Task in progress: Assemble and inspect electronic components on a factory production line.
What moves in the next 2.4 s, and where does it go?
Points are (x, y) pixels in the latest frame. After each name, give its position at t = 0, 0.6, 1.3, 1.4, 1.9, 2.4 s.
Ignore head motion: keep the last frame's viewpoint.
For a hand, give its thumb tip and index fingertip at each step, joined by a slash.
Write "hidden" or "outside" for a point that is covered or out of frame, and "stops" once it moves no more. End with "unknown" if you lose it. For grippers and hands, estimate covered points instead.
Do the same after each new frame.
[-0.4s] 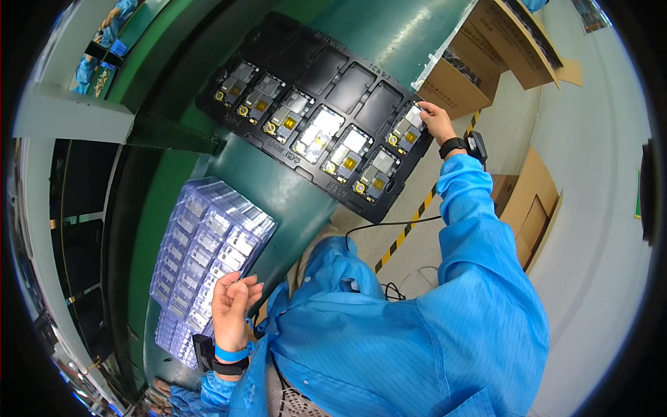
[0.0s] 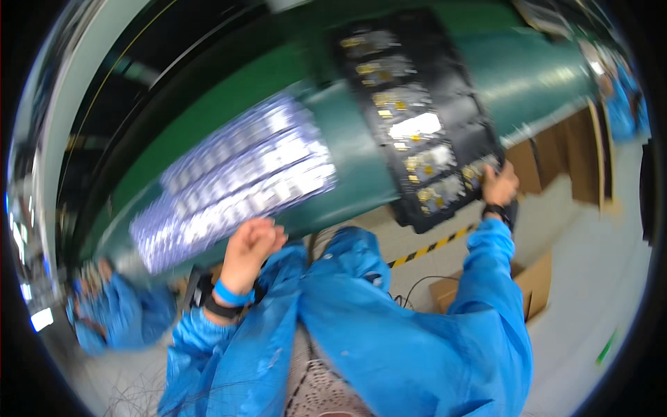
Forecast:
phone circuit board module with silver shield and yellow patches: (479, 173) (460, 191) hidden hidden hidden hidden
left hand: (264, 233)/(265, 224) (235, 310)/(235, 306) (288, 328)/(291, 325) (293, 328)/(296, 325) (295, 316)/(296, 312) (298, 299)/(300, 296)
right hand: (490, 167)/(507, 161) (410, 187)/(418, 172) (353, 252)/(353, 248) (352, 248)/(352, 244) (348, 233)/(348, 231) (384, 231)/(384, 230)

